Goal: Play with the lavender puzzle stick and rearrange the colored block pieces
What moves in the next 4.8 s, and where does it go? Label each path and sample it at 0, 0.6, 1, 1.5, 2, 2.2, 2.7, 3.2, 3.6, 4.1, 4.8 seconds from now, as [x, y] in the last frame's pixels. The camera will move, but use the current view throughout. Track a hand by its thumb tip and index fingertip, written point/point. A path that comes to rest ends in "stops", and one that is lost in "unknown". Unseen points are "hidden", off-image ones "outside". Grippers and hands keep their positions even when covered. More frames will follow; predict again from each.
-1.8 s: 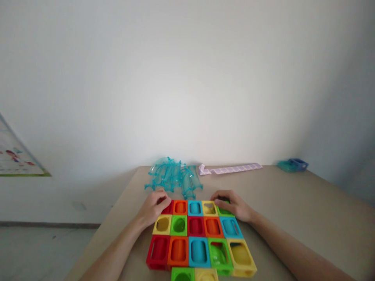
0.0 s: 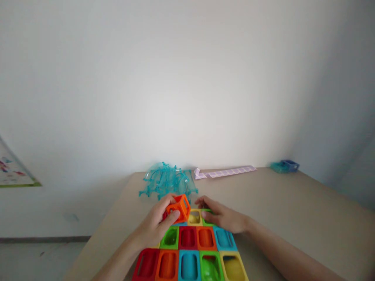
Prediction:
orange cube block: [179, 209] [182, 220] [179, 218] [179, 217] [178, 217] [179, 220] [179, 219] [179, 223] [178, 224] [178, 226] [179, 230]
orange cube block: [206, 238] [206, 238] [206, 238] [206, 238] [201, 241] [203, 239] [198, 232] [191, 213] [188, 214] [182, 215] [181, 214]
light blue cube block: [225, 239] [225, 239] [225, 239] [225, 239] [225, 239] [225, 239] [225, 239] [225, 239] [225, 239] [225, 239] [197, 219]
green cube block: [208, 217] [205, 222] [220, 219] [211, 227] [199, 238] stops
left hand: [178, 210]/[181, 205] [180, 225]/[180, 220] [177, 222]/[176, 219] [177, 221]/[178, 217] [178, 222]/[176, 217] [179, 229]/[180, 204] [179, 230]/[182, 204] [181, 234]/[182, 198] [182, 238]/[181, 196] [182, 237]/[182, 197] [183, 237]/[182, 205]
right hand: [201, 213]/[196, 208] [209, 219]/[208, 220] [217, 217]/[220, 218] [204, 246]/[199, 237] [200, 239]/[206, 240] [202, 223]/[209, 234] [206, 218]/[205, 231] [200, 226]/[191, 217] [200, 232]/[192, 211] [199, 232]/[185, 211] [195, 224]/[186, 206]

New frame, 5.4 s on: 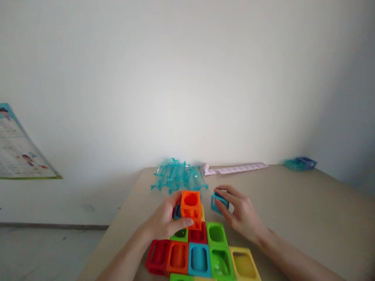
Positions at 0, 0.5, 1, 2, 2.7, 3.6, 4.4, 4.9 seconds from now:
orange cube block: [192, 221] [190, 215] [190, 220] [188, 218] [188, 216] [179, 221] [176, 235] [247, 195]
orange cube block: [191, 205] [187, 199] [189, 203] [189, 201] [188, 201] [182, 198] [187, 214] [242, 185]
orange cube block: [178, 258] [178, 258] [178, 258] [173, 260] [175, 264] [206, 187] [199, 195] [236, 175]
light blue cube block: [220, 203] [211, 209] stops
left hand: [194, 220]/[193, 202] [193, 216]/[187, 201] [192, 219]/[190, 200] [193, 218]/[189, 200] [194, 214]/[188, 203] [183, 206]/[183, 191] [184, 212]/[193, 199] [176, 202]/[183, 192]
right hand: [218, 203]/[211, 194] [219, 279]/[199, 264] outside [180, 269]/[184, 271] [178, 262]/[182, 267] [204, 181]/[199, 183] [192, 197]/[191, 192] [240, 184]/[235, 165]

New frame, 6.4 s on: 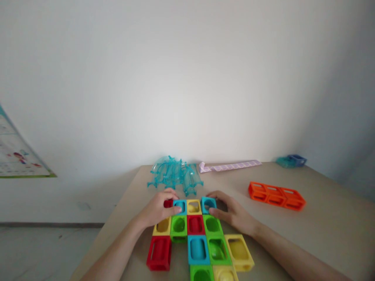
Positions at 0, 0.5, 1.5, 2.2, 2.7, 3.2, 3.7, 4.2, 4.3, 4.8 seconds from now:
light blue cube block: [209, 205] [201, 192] [167, 190] [166, 189] [164, 189] [161, 188] [164, 200] [162, 203] [161, 202] [163, 206]
light blue cube block: [180, 207] [180, 207] [179, 207] [181, 204] [178, 203] [184, 190] [180, 193] [177, 195] [175, 194] [179, 201]
left hand: [182, 209]/[180, 207] [182, 212]/[182, 192] [166, 189]/[167, 186] [166, 189]/[166, 186] [165, 187]/[164, 185] [163, 185]/[163, 181] [173, 195]/[174, 188] [173, 201]/[174, 194] stops
right hand: [211, 209]/[208, 200] [201, 204]/[201, 192] [179, 214]/[180, 203] [181, 211]/[183, 205] [181, 205]/[184, 208] [188, 185]/[191, 194] [184, 192]/[185, 197] [182, 200]/[183, 200] [185, 199]/[183, 192] [183, 209]/[180, 197]

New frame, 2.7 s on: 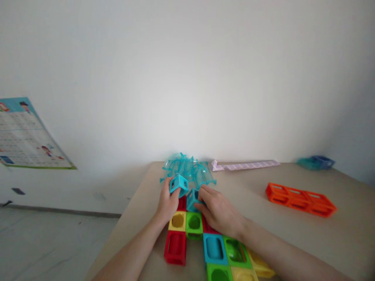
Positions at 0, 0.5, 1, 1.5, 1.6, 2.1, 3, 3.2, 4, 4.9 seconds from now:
light blue cube block: [179, 186] [175, 185] [179, 196] [178, 200] [177, 199] [178, 203] [180, 200] [179, 200] [181, 200] [176, 199]
light blue cube block: [195, 201] [201, 188] [198, 191] [193, 193] [192, 192] [194, 199] [195, 193] [194, 194] [196, 195] [191, 195]
light blue cube block: [214, 249] [214, 249] [214, 249] [214, 249] [214, 249] [214, 249] [210, 257] [209, 259] [205, 253] [206, 191]
left hand: [179, 184]/[179, 182] [177, 182]/[177, 178] [188, 192]/[189, 185] [188, 199]/[188, 192] [188, 198]/[187, 192] [189, 199]/[188, 192] [189, 194]/[188, 194] [191, 197]/[191, 192] [191, 198]/[191, 196] [187, 196]/[186, 191]
right hand: [197, 202]/[200, 206] [205, 183]/[207, 192] [201, 190]/[202, 195] [199, 198]/[200, 198] [202, 197]/[200, 190] [200, 207]/[197, 195] [191, 265]/[204, 250] [189, 259]/[199, 243] outside/[204, 254] [203, 202]/[200, 181]

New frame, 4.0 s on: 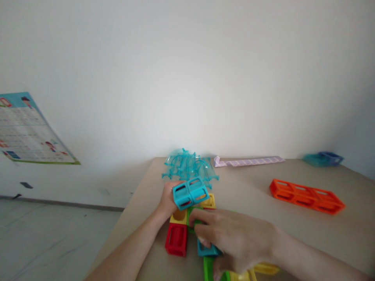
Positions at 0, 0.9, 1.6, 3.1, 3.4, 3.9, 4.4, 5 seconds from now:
orange cube block: [329, 202] [329, 202] [329, 202] [329, 202] [329, 202] [329, 202] [329, 202] [337, 198]
orange cube block: [305, 197] [305, 197] [305, 197] [305, 197] [305, 197] [305, 197] [305, 197] [315, 198]
orange cube block: [282, 190] [282, 190] [282, 190] [282, 190] [282, 190] [282, 190] [282, 190] [292, 199]
light blue cube block: [183, 196] [178, 195] [171, 196] [174, 201] [177, 200] [261, 209] [306, 237] [322, 233]
light blue cube block: [198, 190] [193, 190] [188, 191] [191, 205] [194, 197] [283, 212] [339, 247] [355, 239]
light blue cube block: [207, 247] [209, 186] [206, 187] [213, 214] [211, 195] [304, 215] outside outside
left hand: [193, 193]/[193, 192] [189, 192]/[188, 187] [184, 188]/[178, 195] [186, 195]/[187, 196] [188, 192]/[191, 187] [177, 180]/[184, 179] [179, 184]/[181, 182] [179, 185]/[181, 183]
right hand: [213, 278]/[206, 249] [206, 197]/[203, 176] [215, 196]/[203, 173] [208, 218]/[194, 208] [206, 206]/[196, 191] [297, 218]/[281, 202] [297, 207]/[291, 187] [307, 212]/[294, 189]

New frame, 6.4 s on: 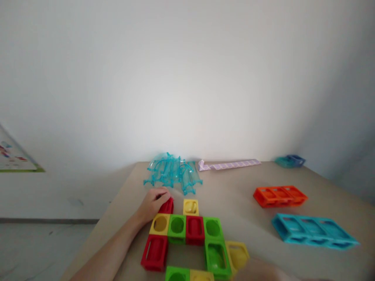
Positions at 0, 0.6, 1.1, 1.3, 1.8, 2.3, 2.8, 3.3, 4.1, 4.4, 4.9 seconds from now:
red cube block: [167, 206] [167, 207] [162, 191] [152, 184] [149, 181] [155, 179] [171, 199] [172, 200] [168, 196] [175, 203] [171, 206]
red cube block: [155, 253] [155, 253] [155, 253] [155, 253] [155, 253] [155, 253] [146, 262] [143, 259] [185, 187] [176, 191] [174, 187]
left hand: [171, 193]/[173, 202] [170, 191]/[166, 204] [155, 178]/[162, 185] [142, 175]/[155, 178] [144, 176]/[153, 176] [153, 177]/[157, 175] [168, 191]/[172, 197] [171, 195]/[175, 198] [174, 202]/[166, 182] [178, 211]/[172, 185] [171, 202]/[169, 186]

